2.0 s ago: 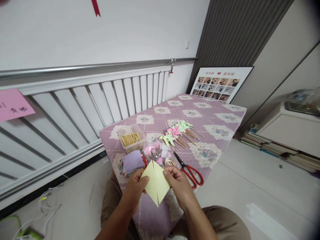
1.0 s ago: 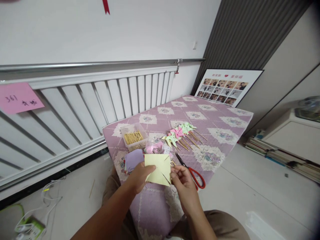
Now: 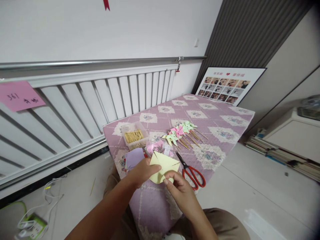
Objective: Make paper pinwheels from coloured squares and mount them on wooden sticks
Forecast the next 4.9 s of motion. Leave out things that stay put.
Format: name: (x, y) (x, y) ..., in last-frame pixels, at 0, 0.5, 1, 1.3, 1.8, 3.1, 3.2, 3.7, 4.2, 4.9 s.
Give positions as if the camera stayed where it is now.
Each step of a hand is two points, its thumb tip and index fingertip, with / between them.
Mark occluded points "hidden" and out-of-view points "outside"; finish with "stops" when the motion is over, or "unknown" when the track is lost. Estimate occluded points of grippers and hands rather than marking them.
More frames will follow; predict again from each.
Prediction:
yellow pinwheel paper: (163, 167) (164, 169) (164, 170) (164, 169) (161, 167) (157, 161) (157, 162) (162, 165) (163, 167) (165, 174)
left hand: (162, 168)/(165, 168) (163, 170)/(166, 170) (163, 173)/(166, 171) (163, 172)/(165, 171) (159, 163)/(161, 165) (156, 163)/(158, 161) (156, 164)/(158, 160) (161, 169)/(163, 164) (165, 175)/(165, 175) (157, 169)/(162, 172)
right hand: (165, 179)/(165, 180) (165, 175)/(168, 182) (165, 175)/(169, 182) (165, 174)/(169, 182) (176, 171)/(176, 168) (159, 180)/(162, 168) (160, 180)/(162, 169) (166, 177)/(165, 172) (165, 181)/(162, 178) (169, 186)/(170, 189)

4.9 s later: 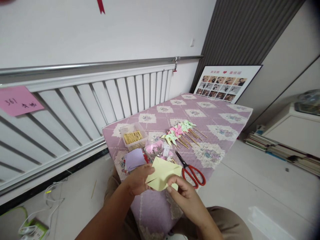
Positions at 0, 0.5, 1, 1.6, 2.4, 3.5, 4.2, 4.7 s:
left hand: (156, 168)/(161, 171) (165, 174)/(168, 174) (165, 175)/(168, 174) (163, 174)/(168, 172) (156, 175)/(160, 176) (157, 178)/(155, 177) stops
right hand: (168, 186)/(168, 188) (170, 178)/(171, 184) (169, 177)/(171, 184) (167, 176)/(169, 181) (179, 181)/(171, 175) (169, 189)/(168, 191) (165, 179)/(168, 185) (163, 176)/(168, 180)

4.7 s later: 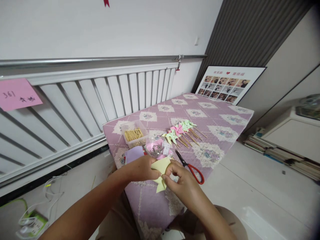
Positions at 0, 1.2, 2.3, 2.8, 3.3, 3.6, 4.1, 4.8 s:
left hand: (157, 174)/(154, 174) (157, 175)/(155, 175) (166, 172)/(167, 163) (166, 169)/(168, 164) stops
right hand: (164, 174)/(169, 178) (163, 174)/(172, 149) (165, 169)/(173, 156) (166, 169)/(173, 158) (166, 169)/(172, 158) (166, 169)/(173, 158) (167, 169)/(173, 159) (168, 174)/(170, 170)

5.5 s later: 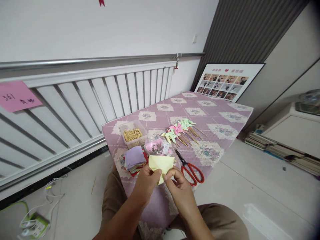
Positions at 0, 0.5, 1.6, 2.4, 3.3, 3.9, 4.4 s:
left hand: (163, 170)/(165, 163) (162, 172)/(164, 164) (162, 172)/(165, 166) (160, 175)/(163, 176) (168, 178)/(165, 168) (163, 170)/(164, 167) (160, 166)/(161, 164)
right hand: (164, 173)/(167, 180) (163, 175)/(166, 181) (164, 174)/(167, 180) (161, 175)/(159, 168) (165, 169)/(164, 163) (164, 169)/(162, 164) (170, 169)/(170, 167)

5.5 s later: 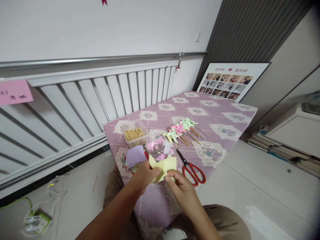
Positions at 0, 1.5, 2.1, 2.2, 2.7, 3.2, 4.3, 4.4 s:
right hand: (166, 176)/(165, 181) (165, 172)/(169, 180) (167, 169)/(175, 155) (167, 169)/(174, 154) (166, 171)/(172, 156) (165, 172)/(170, 157) (170, 175)/(167, 172) (170, 175)/(165, 172)

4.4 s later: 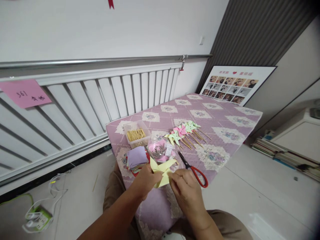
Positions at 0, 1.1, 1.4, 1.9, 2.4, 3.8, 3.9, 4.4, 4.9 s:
yellow pinwheel paper: (163, 172) (161, 172) (161, 173) (161, 173) (160, 172) (153, 175) (153, 178) (151, 200) (156, 212)
left hand: (163, 176)/(169, 172) (161, 176)/(165, 173) (161, 177)/(164, 174) (162, 175)/(166, 171) (162, 174)/(166, 171) (153, 177)/(156, 177) (153, 180)/(155, 179) (150, 202)/(153, 200) (156, 216)/(159, 211)
right hand: (172, 177)/(167, 174) (169, 178)/(162, 174) (169, 178)/(163, 175) (169, 179)/(162, 174) (169, 179)/(162, 174) (164, 179)/(161, 174) (164, 176)/(166, 170) (151, 203)/(153, 203) (157, 215)/(157, 214)

